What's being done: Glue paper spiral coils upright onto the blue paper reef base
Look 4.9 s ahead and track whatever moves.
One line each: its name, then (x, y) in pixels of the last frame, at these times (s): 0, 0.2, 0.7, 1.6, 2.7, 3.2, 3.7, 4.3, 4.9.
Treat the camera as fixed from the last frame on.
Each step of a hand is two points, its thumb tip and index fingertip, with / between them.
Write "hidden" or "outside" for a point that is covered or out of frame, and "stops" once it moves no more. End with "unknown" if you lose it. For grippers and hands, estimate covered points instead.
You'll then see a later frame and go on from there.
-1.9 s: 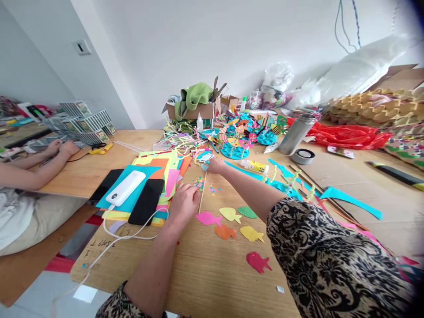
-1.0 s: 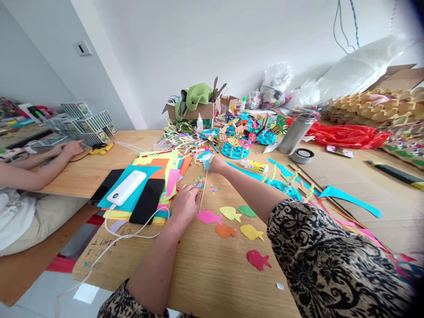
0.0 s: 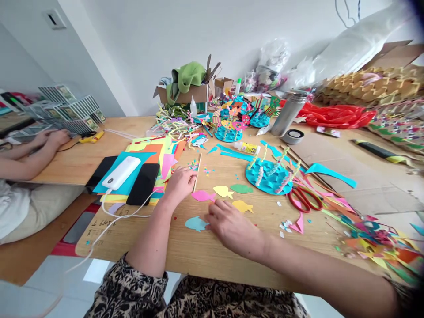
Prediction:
thin white tape roll: hidden hidden hidden hidden hidden hidden hidden (168, 117) (174, 106)
left hand: (194, 176)/(199, 176) (202, 192)/(209, 192) (198, 233)/(206, 230) (204, 217)/(213, 214) (204, 181)/(205, 186) (206, 179)/(204, 184) (206, 182)/(204, 187) (206, 183)/(205, 187) (199, 178)/(202, 175)
right hand: (206, 226)/(210, 223) (228, 218)/(222, 215) (231, 228)/(224, 224) (274, 225)/(265, 220) (234, 160)/(235, 167) (182, 138)/(182, 136) (177, 136)/(175, 135) (172, 121)/(173, 122) (180, 108)/(181, 108)

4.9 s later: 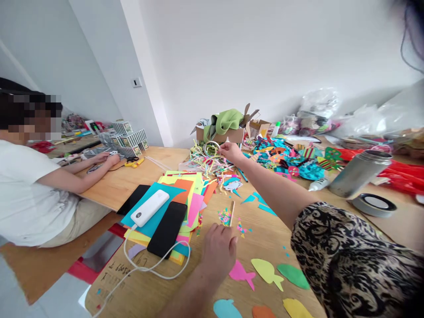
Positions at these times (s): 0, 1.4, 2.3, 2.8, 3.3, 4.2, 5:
thin white tape roll: (211, 148) (254, 145) (266, 250) (269, 251) (266, 248) (274, 251) (284, 267)
red-handled scissors: outside outside outside outside outside (369, 302) (338, 314)
right hand: (217, 150)/(218, 151) (258, 149)/(261, 150) outside outside unknown

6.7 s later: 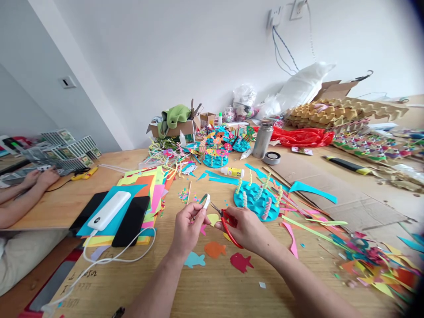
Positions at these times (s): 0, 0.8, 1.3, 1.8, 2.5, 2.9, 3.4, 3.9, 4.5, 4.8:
thin white tape roll: (205, 202) (209, 206) (208, 206) (213, 215) (208, 218) (203, 219) (202, 221) (200, 226) stops
red-handled scissors: (227, 222) (229, 226) (229, 227) (231, 228) (231, 234) (231, 235) (230, 235) (230, 229) (222, 221) (226, 212)
left hand: (207, 209)/(207, 214) (210, 212)/(210, 216) (210, 213)/(210, 216) (209, 213)/(206, 200) (214, 221)/(212, 204) (212, 217)/(211, 217) (211, 217)/(211, 221) (203, 208)/(202, 212) (201, 207)/(202, 211) (203, 210)/(203, 215)
right hand: (216, 223)/(230, 227) (216, 229)/(234, 233) (215, 230)/(237, 233) (217, 230)/(236, 233) (221, 240)/(242, 240) (222, 240)/(243, 242) (220, 240)/(241, 244) (222, 233)/(238, 239) (219, 225)/(222, 220) (224, 218)/(227, 214)

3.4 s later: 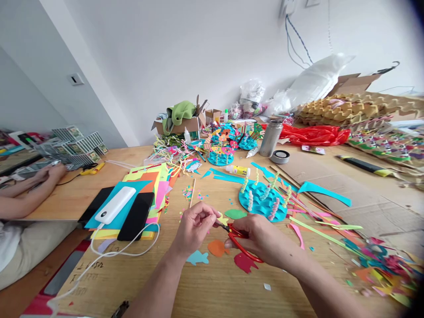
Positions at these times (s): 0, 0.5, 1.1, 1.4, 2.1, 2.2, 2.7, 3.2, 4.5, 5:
thin white tape roll: (206, 220) (204, 224) (204, 225) (206, 224) (192, 203) (190, 201) (189, 199) (190, 208) (200, 207) (206, 205)
red-handled scissors: (236, 236) (236, 230) (228, 222) (233, 213) (244, 200) (243, 201) (241, 207) (300, 261) (293, 255) (293, 255)
small white tape piece: hidden hidden hidden (215, 208) (194, 195) (193, 195) (195, 198) (200, 201) (210, 206) (220, 211)
left hand: (215, 216)/(216, 220) (207, 207)/(207, 211) (205, 206)/(206, 210) (207, 208)/(207, 213) (191, 204)/(191, 202) (191, 204)/(191, 202) (195, 206)/(197, 203) (199, 207)/(199, 205) (208, 210)/(212, 209) (217, 217)/(221, 216)
right hand: (225, 239)/(246, 245) (226, 233)/(243, 240) (223, 224)/(226, 219) (228, 217)/(232, 213) (233, 214)/(241, 218) (232, 217)/(242, 221) (232, 221)/(241, 224) (299, 258)/(301, 264) (266, 226)/(267, 230) (225, 213)/(221, 214)

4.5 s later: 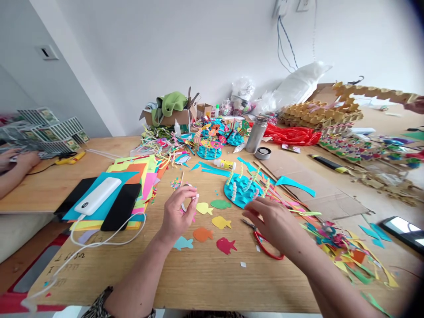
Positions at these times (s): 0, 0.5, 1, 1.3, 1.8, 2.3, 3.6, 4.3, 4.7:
thin white tape roll: (187, 196) (193, 195) (194, 195) (194, 196) (192, 198) (194, 203) (207, 204) stops
small white tape piece: (197, 195) (206, 200) (207, 204) (210, 204) (226, 220) (228, 237) (223, 222) (224, 223) (229, 223)
left hand: (195, 199)/(198, 198) (203, 205)/(207, 204) (205, 207)/(209, 207) (206, 207)/(208, 202) (199, 202)/(202, 197) (203, 206)/(205, 195) (218, 221)/(225, 222) (220, 222)/(223, 225) (220, 223)/(223, 226)
right hand: (246, 213)/(246, 216) (211, 202)/(207, 202) (212, 206)/(210, 210) (215, 204)/(213, 209) (225, 217)/(227, 223) (231, 237)/(231, 241) (227, 222)/(230, 230) (225, 226)/(224, 229) (231, 224)/(230, 225)

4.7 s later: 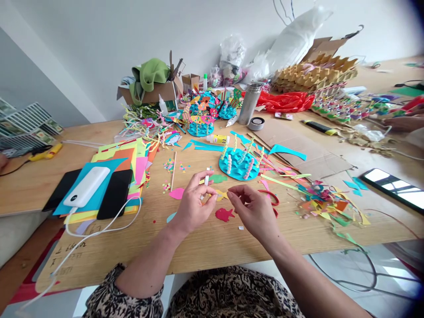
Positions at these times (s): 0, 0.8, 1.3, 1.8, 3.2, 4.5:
thin white tape roll: (205, 180) (208, 179) (193, 168) stops
small white tape piece: (226, 194) (224, 195) (223, 211) stops
left hand: (217, 195)/(220, 198) (221, 198)/(225, 196) (207, 186)/(211, 182) stops
right hand: (228, 195)/(227, 196) (227, 195)/(229, 202) (222, 210)/(226, 219) (224, 212)/(227, 220) (224, 213)/(226, 219) (234, 222)/(222, 215)

